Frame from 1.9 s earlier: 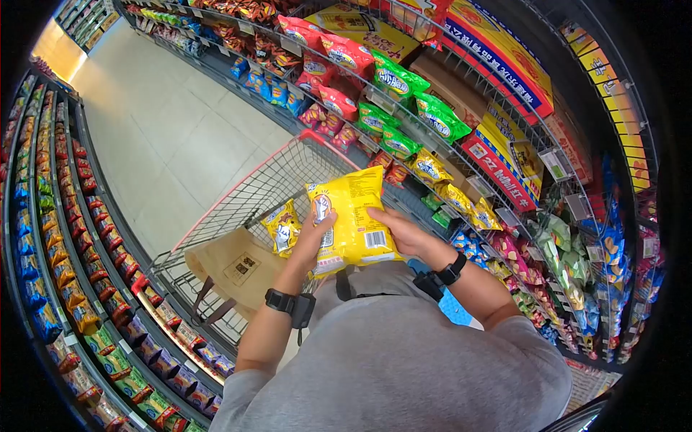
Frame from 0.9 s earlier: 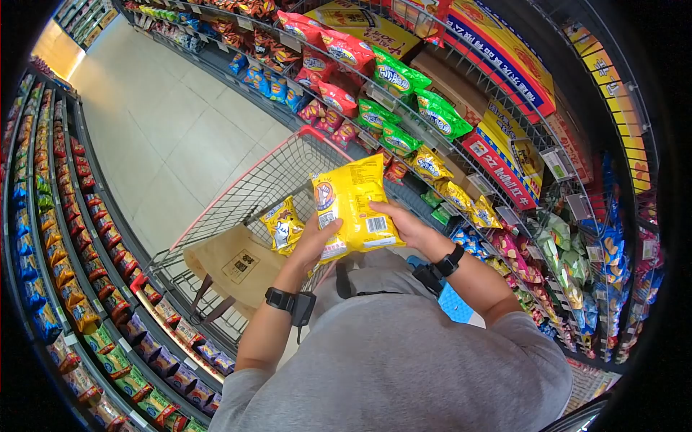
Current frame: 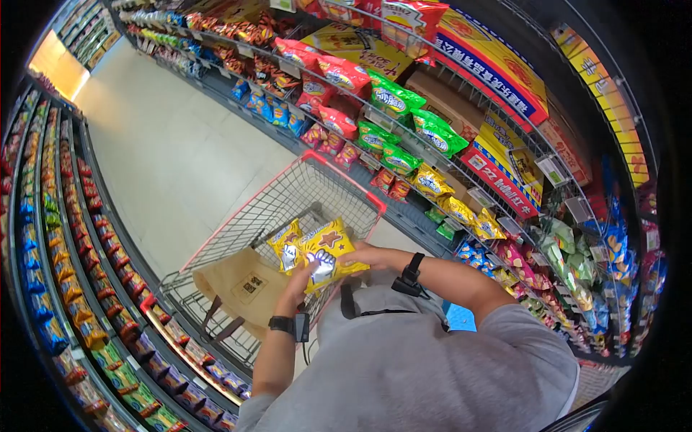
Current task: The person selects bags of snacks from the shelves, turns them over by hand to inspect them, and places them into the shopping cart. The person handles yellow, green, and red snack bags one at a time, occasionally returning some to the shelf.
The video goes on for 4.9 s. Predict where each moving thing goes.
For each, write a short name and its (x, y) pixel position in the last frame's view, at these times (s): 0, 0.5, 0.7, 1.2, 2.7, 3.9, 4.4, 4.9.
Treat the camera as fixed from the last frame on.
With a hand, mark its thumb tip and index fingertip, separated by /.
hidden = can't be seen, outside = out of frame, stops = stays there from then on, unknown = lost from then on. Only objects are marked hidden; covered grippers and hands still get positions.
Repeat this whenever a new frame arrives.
yellow snack bag: (327, 255) (314, 268) (326, 258) stops
green snack bag: (438, 133) (438, 133) (438, 133) (454, 134) (436, 252) (496, 234) (465, 237) (410, 218)
left hand: (315, 263)/(318, 260) (305, 251)/(298, 246) (334, 223)/(329, 215) (408, 187)/(410, 168) (440, 243)/(431, 227) (499, 240)/(493, 225) (463, 239)/(454, 216) (399, 201)/(394, 198)
right hand: (338, 259)/(335, 259) (418, 207)/(417, 200) (452, 173)/(462, 160) (482, 158)/(483, 155) (457, 254)/(447, 239) (516, 253)/(517, 231) (487, 236)/(483, 220) (431, 219)/(418, 213)

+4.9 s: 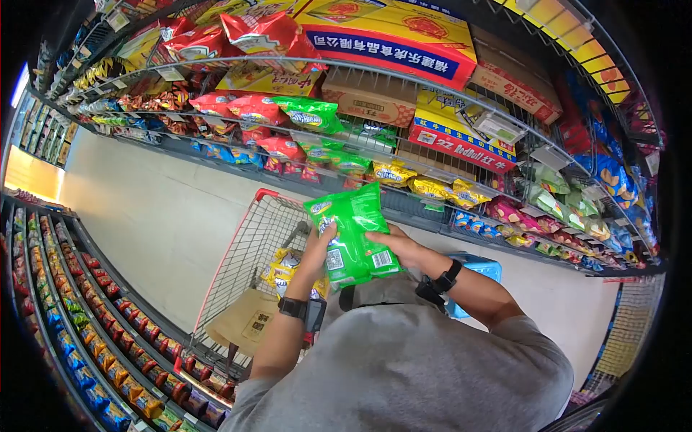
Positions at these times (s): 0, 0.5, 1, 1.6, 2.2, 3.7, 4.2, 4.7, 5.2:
green snack bag: (354, 235) (337, 220) (319, 224) (352, 217) (302, 237) (295, 226) stops
green snack bag: (309, 114) (309, 114) (309, 114) (309, 114) (309, 114) (317, 146) (413, 257) (451, 253) (428, 256)
left hand: (333, 225)/(334, 219) (313, 217)/(320, 217) (291, 222)/(298, 219) (335, 221)/(320, 214) (288, 238)/(288, 234) (277, 209)/(262, 185) (419, 244)/(415, 231) (463, 252)/(455, 234) (438, 250)/(433, 240)
right hand: (368, 235)/(360, 227) (347, 236)/(342, 233) (332, 244)/(328, 231) (365, 210)/(356, 203) (320, 233)/(317, 218) (342, 152)/(344, 150) (459, 249)/(458, 223) (485, 255)/(477, 244) (463, 264)/(447, 255)

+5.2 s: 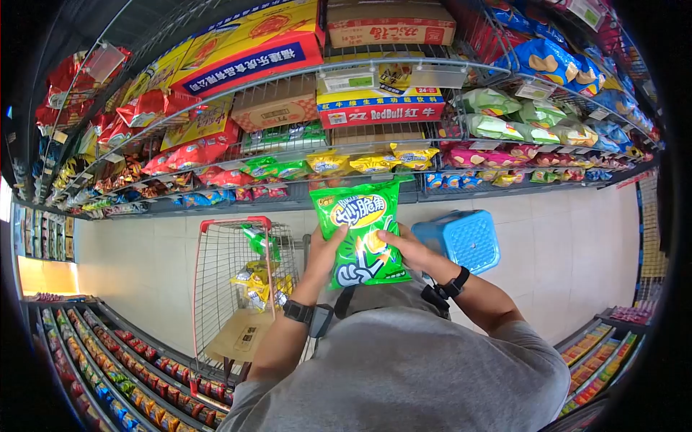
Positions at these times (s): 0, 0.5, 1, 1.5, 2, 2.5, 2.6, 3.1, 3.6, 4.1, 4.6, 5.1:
green snack bag: (362, 233) (361, 237) (340, 234) (363, 249) (363, 250) (366, 245) (364, 245) (361, 239) (351, 238) (336, 229) (347, 234) (342, 232)
left hand: (345, 227)/(344, 218) (336, 238)/(323, 224) (345, 251)/(327, 230) (353, 265)/(344, 244) (355, 268)/(348, 248) (357, 259)/(342, 234) (354, 257)/(342, 235) (342, 244)/(336, 231) (338, 241)/(333, 232) (324, 234)/(318, 226) (337, 240)/(326, 227) (314, 251)/(297, 239)
right hand: (380, 232)/(370, 227) (375, 239)/(370, 230) (368, 267)/(360, 233) (387, 241)/(384, 215) (386, 240)/(384, 221) (385, 230)/(383, 217) (385, 231)/(383, 216) (379, 241)/(371, 228) (376, 251)/(367, 237) (380, 262)/(372, 233) (378, 253)/(371, 233) (340, 246)/(343, 225)

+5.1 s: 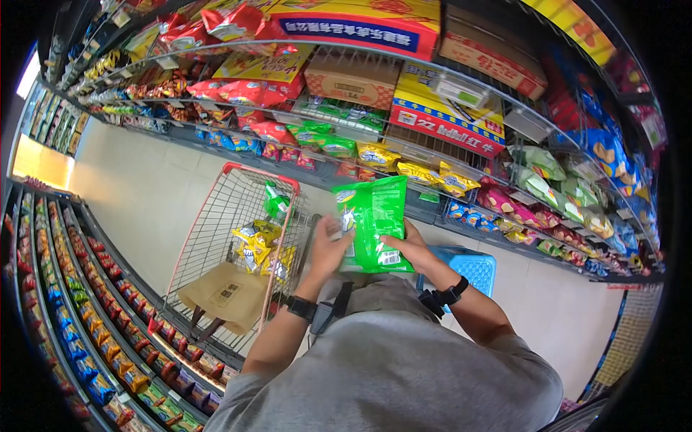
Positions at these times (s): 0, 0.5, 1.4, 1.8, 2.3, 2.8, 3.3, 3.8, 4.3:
green snack bag: (373, 225) (280, 216) (265, 242) stops
red Heinz Lay's chip bag: (242, 26) (242, 26) (243, 25) (232, 22) (343, 181) (444, 249) (433, 265) (419, 253) (404, 254)
left hand: (352, 234)/(336, 216) (261, 219)/(254, 211) (201, 55)/(193, 40) (177, 40)/(168, 19) (282, 169)/(298, 149) (413, 245)/(415, 241) (424, 243)/(420, 242) (417, 265)/(415, 226) (400, 248)/(398, 237)
right hand: (383, 238)/(387, 219) (277, 231)/(277, 205) (232, 30)/(243, 14) (234, 21)/(232, 17) (376, 146)/(374, 135) (483, 250)/(483, 244) (455, 290)/(463, 244) (445, 257)/(444, 242) (428, 264)/(421, 250)

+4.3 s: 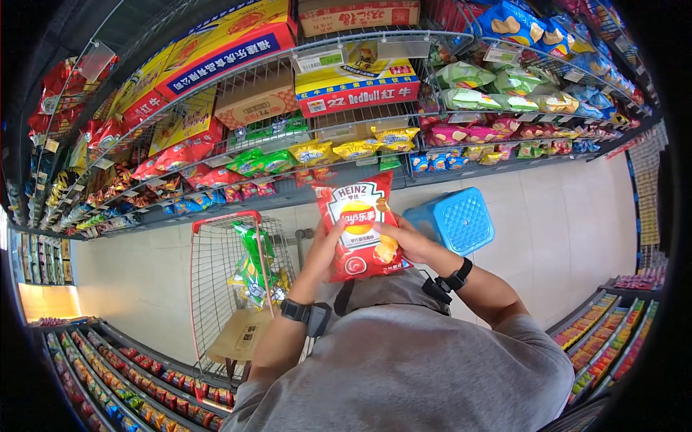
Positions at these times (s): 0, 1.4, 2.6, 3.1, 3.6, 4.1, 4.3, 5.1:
red Heinz Lay's chip bag: (360, 227) (364, 229) (356, 207) (352, 218) (357, 223) (358, 227) (361, 226) (365, 226)
left hand: (343, 223)/(342, 214) (356, 242)/(344, 223) (349, 230)/(334, 207) (344, 236)/(339, 214) (352, 231)/(333, 204) (355, 236)/(339, 213) (356, 233)/(340, 212) (350, 228)/(350, 223)
right hand: (376, 224)/(369, 215) (384, 215)/(374, 210) (371, 230)/(370, 195) (380, 209)/(378, 181) (376, 217)/(372, 192) (383, 218)/(377, 194) (384, 214)/(378, 192) (376, 218)/(367, 218)

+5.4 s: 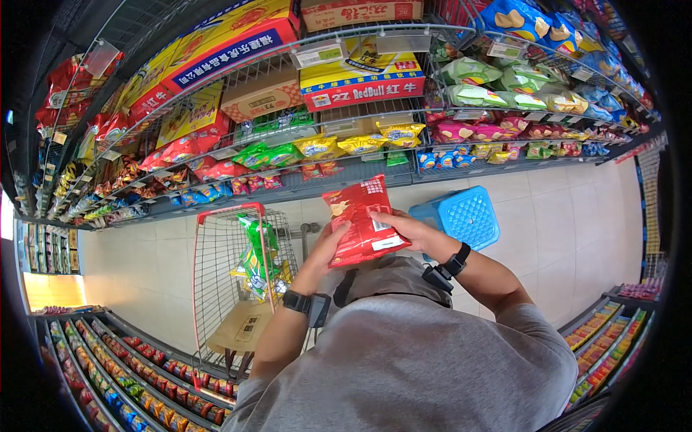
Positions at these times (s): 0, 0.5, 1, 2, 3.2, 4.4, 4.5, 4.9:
red Heinz Lay's chip bag: (363, 221) (365, 221) (358, 224) (245, 255) (229, 249) stops
red Heinz Lay's chip bag: (112, 127) (112, 127) (112, 127) (112, 127) (115, 128) (265, 216) (288, 218) (351, 221)
left hand: (347, 221)/(350, 218) (350, 223)/(350, 219) (340, 226)/(341, 221) (218, 263)/(222, 260) (115, 164)/(112, 156) (235, 195)/(239, 187) (257, 194)/(260, 185) (323, 188)/(324, 179)
right hand: (374, 213)/(365, 215) (378, 212)/(369, 216) (369, 208)/(358, 215) (229, 251)/(232, 243) (112, 121)/(110, 111) (261, 205)/(262, 178) (287, 213)/(284, 186) (364, 226)/(359, 192)

